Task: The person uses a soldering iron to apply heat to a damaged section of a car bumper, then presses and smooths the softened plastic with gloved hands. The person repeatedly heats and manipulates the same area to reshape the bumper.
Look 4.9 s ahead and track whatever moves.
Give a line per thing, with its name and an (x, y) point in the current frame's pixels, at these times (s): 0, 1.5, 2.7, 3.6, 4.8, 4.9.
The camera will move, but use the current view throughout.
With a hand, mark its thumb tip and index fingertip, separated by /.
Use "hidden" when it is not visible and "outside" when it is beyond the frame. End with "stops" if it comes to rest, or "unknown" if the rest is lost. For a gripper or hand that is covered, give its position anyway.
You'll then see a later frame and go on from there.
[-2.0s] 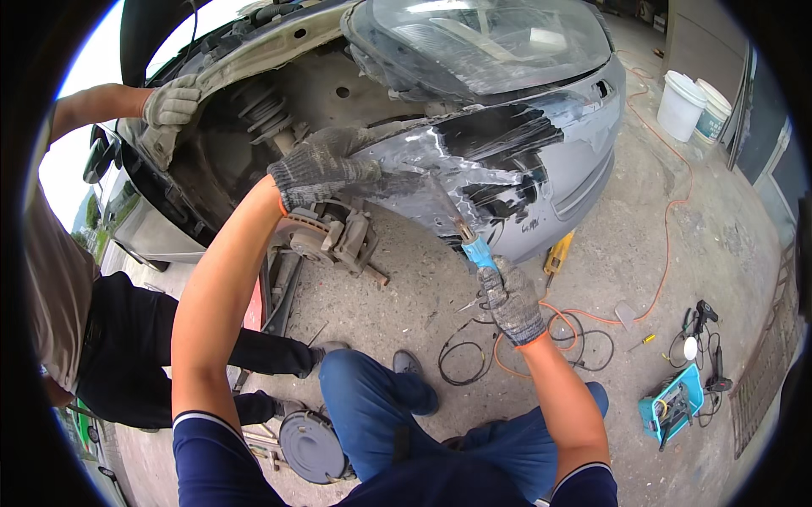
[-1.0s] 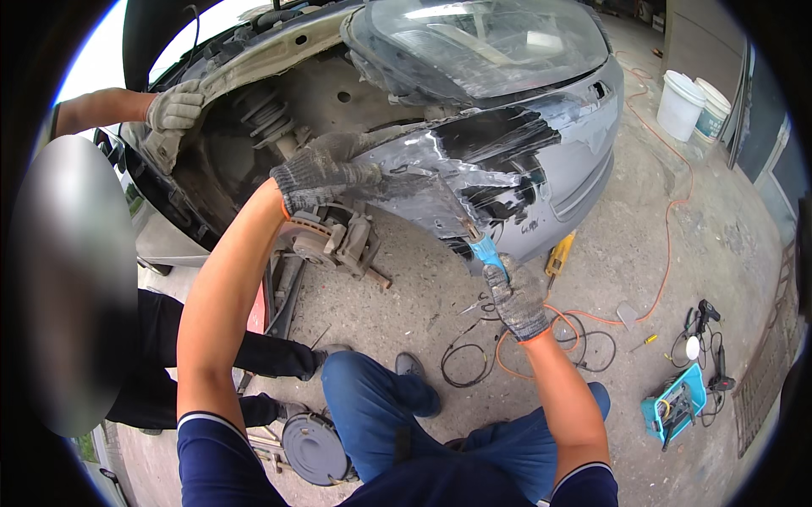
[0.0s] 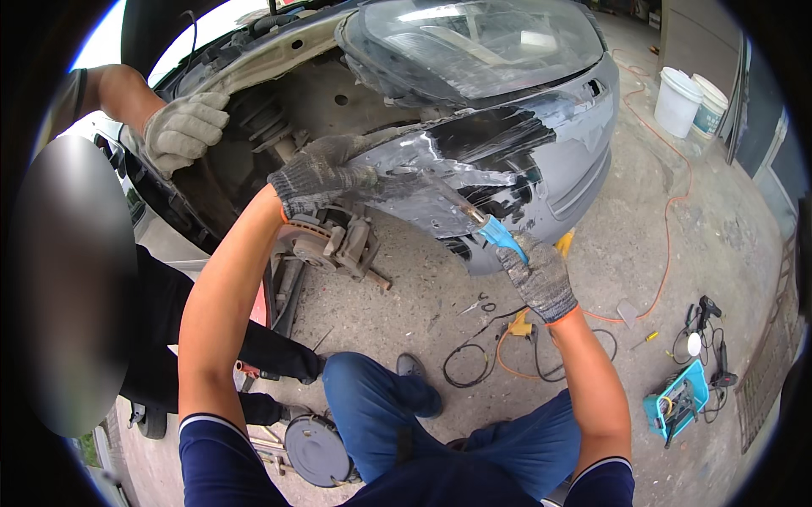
soldering iron with blue handle: (485, 222) (493, 222) (484, 223) (492, 224) (471, 231) (462, 230)
right hand: (502, 252)/(509, 240) (509, 253)/(517, 241) (500, 253)/(506, 240) (505, 253)/(511, 245) (485, 261)/(489, 255) (478, 261)/(482, 254)

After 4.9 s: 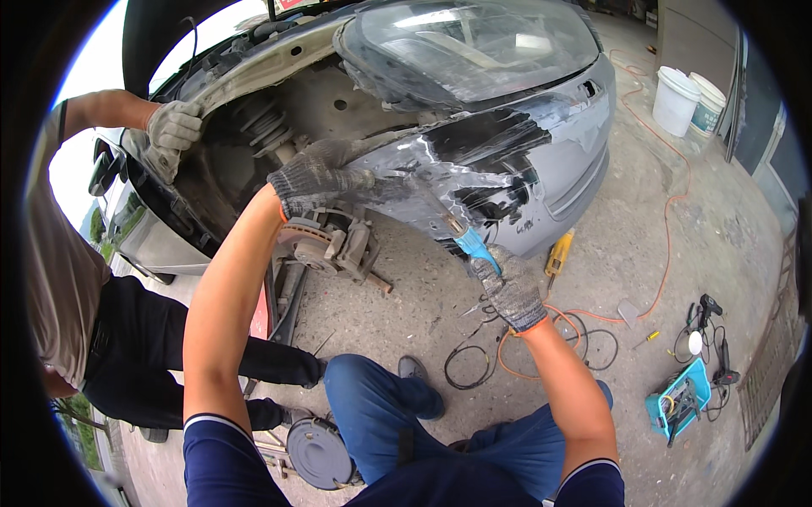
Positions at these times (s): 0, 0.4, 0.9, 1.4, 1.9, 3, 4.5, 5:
left hand: (370, 184)/(382, 149) (372, 180)/(382, 152) (377, 185)/(387, 151) (378, 186)/(389, 148) (376, 191)/(398, 139) (376, 194)/(396, 148) (373, 194)/(388, 150) (374, 186)/(379, 154)

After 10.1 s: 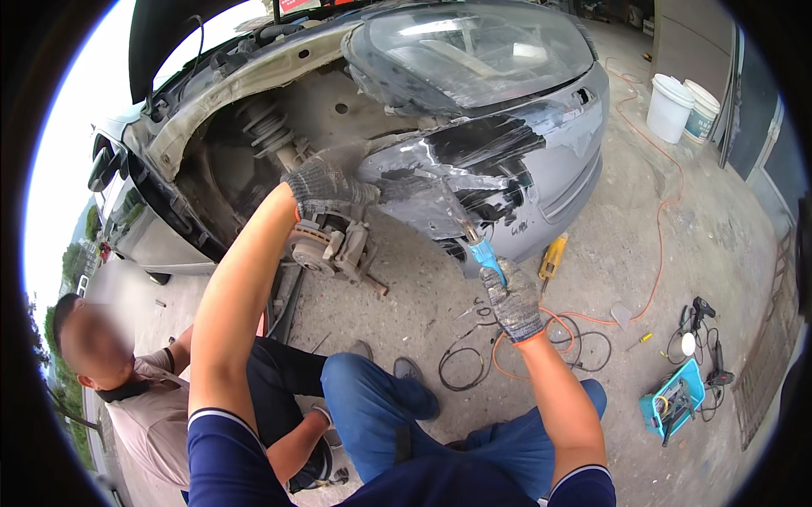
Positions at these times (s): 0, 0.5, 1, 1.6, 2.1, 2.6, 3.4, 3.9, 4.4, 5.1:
soldering iron with blue handle: (475, 241) (457, 237) (463, 233) (467, 230) (473, 230) (479, 233) (476, 237) (459, 237) (471, 240) (460, 239)
right hand: (483, 272)/(487, 268) (466, 269)/(471, 258) (472, 264)/(477, 259) (476, 262)/(484, 255) (480, 262)/(486, 255) (488, 263)/(493, 256) (481, 268)/(487, 260) (473, 267)/(477, 262) (480, 271)/(486, 265) (470, 268)/(475, 264)

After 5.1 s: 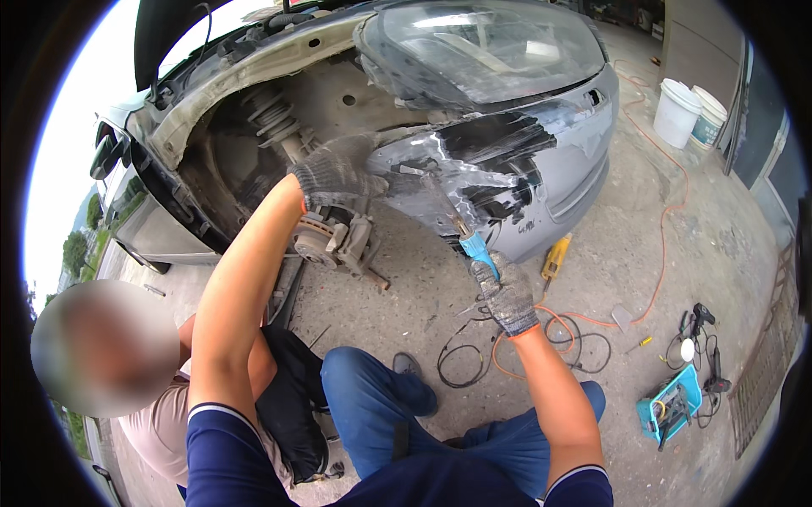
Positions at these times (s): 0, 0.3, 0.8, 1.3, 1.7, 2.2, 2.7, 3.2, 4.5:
soldering iron with blue handle: (467, 234) (464, 232) (474, 235) (470, 236) (461, 238) (469, 239) (467, 241) (466, 240) (495, 305)
left hand: (386, 187)/(391, 152) (381, 187)/(389, 144) (376, 183)/(385, 150) (382, 187)/(386, 151) (380, 182)/(391, 148) (382, 186)/(381, 152) (379, 184)/(383, 149) (378, 187)/(387, 150) (408, 139)/(409, 139)
right hand: (476, 264)/(480, 260) (473, 266)/(479, 258) (478, 267)/(482, 260) (479, 269)/(483, 263) (471, 270)/(476, 262) (478, 268)/(481, 263) (474, 273)/(477, 265) (473, 274)/(477, 269) (495, 340)/(491, 342)

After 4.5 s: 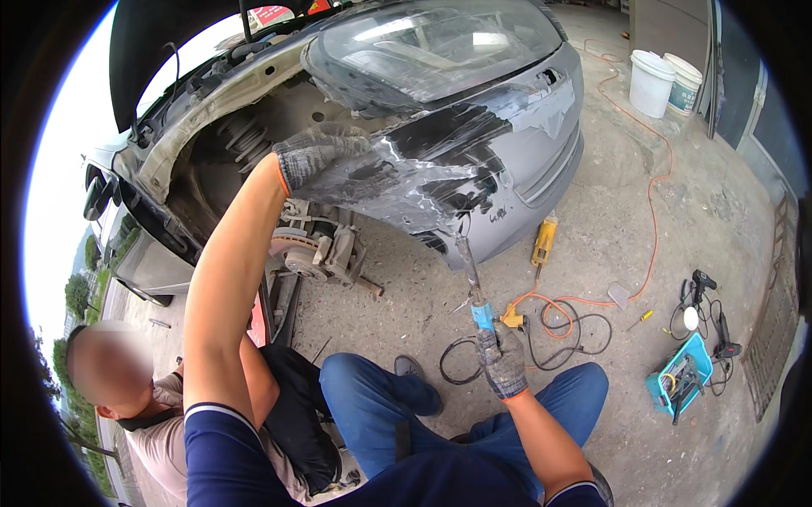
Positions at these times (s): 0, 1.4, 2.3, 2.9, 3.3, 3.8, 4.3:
soldering iron with blue handle: (477, 297) (427, 247) (633, 321) (674, 328) (675, 326) (673, 312) (509, 268)
left hand: (366, 148)/(368, 147) (365, 121)/(365, 128) (354, 187)/(360, 180) (381, 198)/(384, 174) (354, 198)/(375, 174) (367, 181)/(369, 164) (397, 296)/(409, 291)
right hand: (481, 331)/(479, 333) (436, 280)/(438, 279) (631, 343)/(624, 346) (666, 340)/(656, 354) (671, 338)/(656, 352) (666, 338)/(656, 346) (494, 321)/(520, 286)

